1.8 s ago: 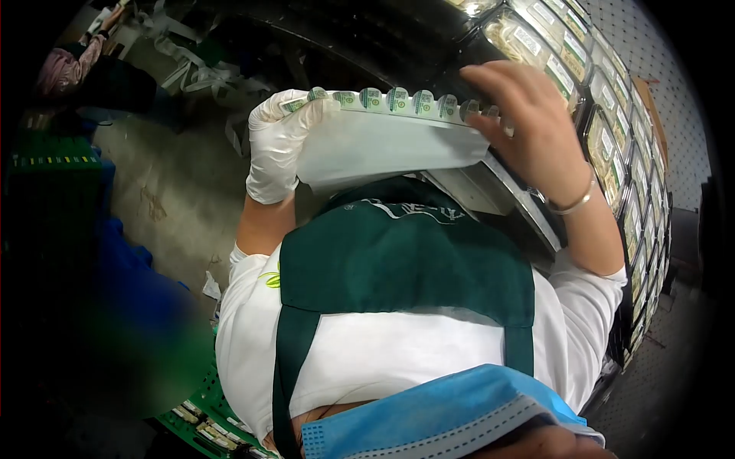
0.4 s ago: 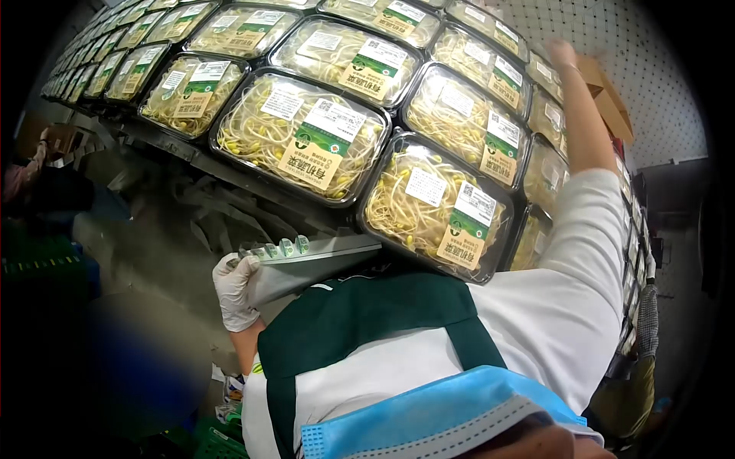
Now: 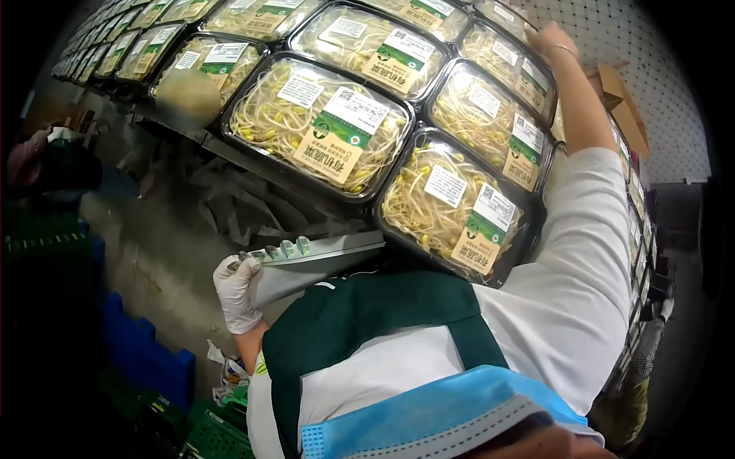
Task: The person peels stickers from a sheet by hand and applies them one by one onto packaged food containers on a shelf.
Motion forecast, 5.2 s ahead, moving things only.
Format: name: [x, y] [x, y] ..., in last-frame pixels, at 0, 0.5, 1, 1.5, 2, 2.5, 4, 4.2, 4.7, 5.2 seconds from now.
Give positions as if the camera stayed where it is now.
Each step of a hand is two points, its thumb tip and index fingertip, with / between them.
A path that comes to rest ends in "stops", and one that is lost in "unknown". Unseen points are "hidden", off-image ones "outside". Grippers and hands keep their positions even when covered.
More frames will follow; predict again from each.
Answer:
white sticker backing sheet: [312, 263] [315, 265] [325, 269] [304, 273] [333, 291] [338, 281] [273, 258] [272, 264] [302, 247] [265, 246]
left hand: [254, 258]/[249, 261] [256, 259]/[250, 263] [267, 256]/[262, 258] [256, 259]/[252, 254] [341, 268]/[355, 268] [334, 273]/[344, 270] [260, 226]/[266, 218] [267, 228]/[273, 225] [257, 206]/[257, 200] [232, 219]/[232, 216]
right hand: [532, 31]/[551, 30] [497, 58]/[506, 43] [510, 122]/[504, 93] [530, 123]/[532, 84] [360, 306]/[282, 152] [342, 256]/[354, 234] [304, 237]/[285, 226] [295, 255]/[287, 249] [484, 212]/[517, 174] [329, 112]/[356, 55]

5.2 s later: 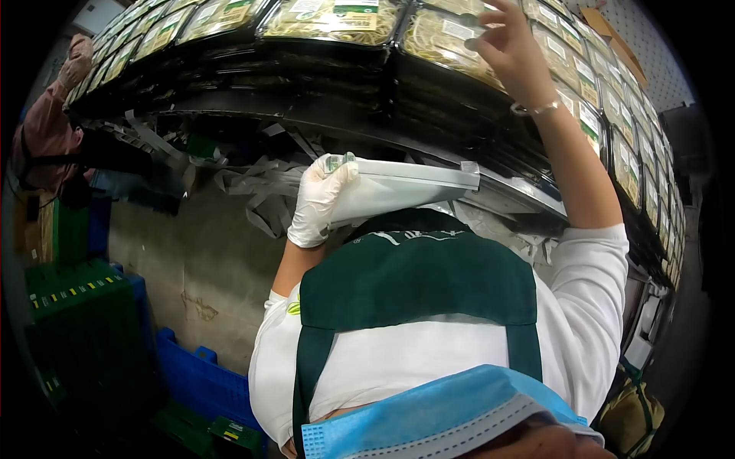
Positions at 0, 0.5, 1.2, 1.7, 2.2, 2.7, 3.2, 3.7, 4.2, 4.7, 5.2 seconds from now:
white sticker backing sheet: [396, 188] [360, 204] [374, 139] [361, 132] [367, 133] [361, 126] [236, 217] [259, 269] [242, 257] [217, 270] hidden
left hand: [353, 167]/[350, 165] [312, 193]/[310, 186] [333, 127]/[330, 122] [340, 111]/[337, 98] [316, 131]/[320, 127] [315, 139]/[312, 117] [216, 209]/[229, 201] [245, 300]/[249, 299] [223, 313]/[201, 311] [197, 274]/[189, 263] [175, 286]/[181, 273]
right hand: [472, 40]/[481, 1] outside outside [333, 93]/[329, 77] outside outside [255, 212]/[218, 200] [272, 218]/[277, 206] [242, 248]/[243, 246] [247, 268]/[213, 252] [203, 267]/[199, 270]

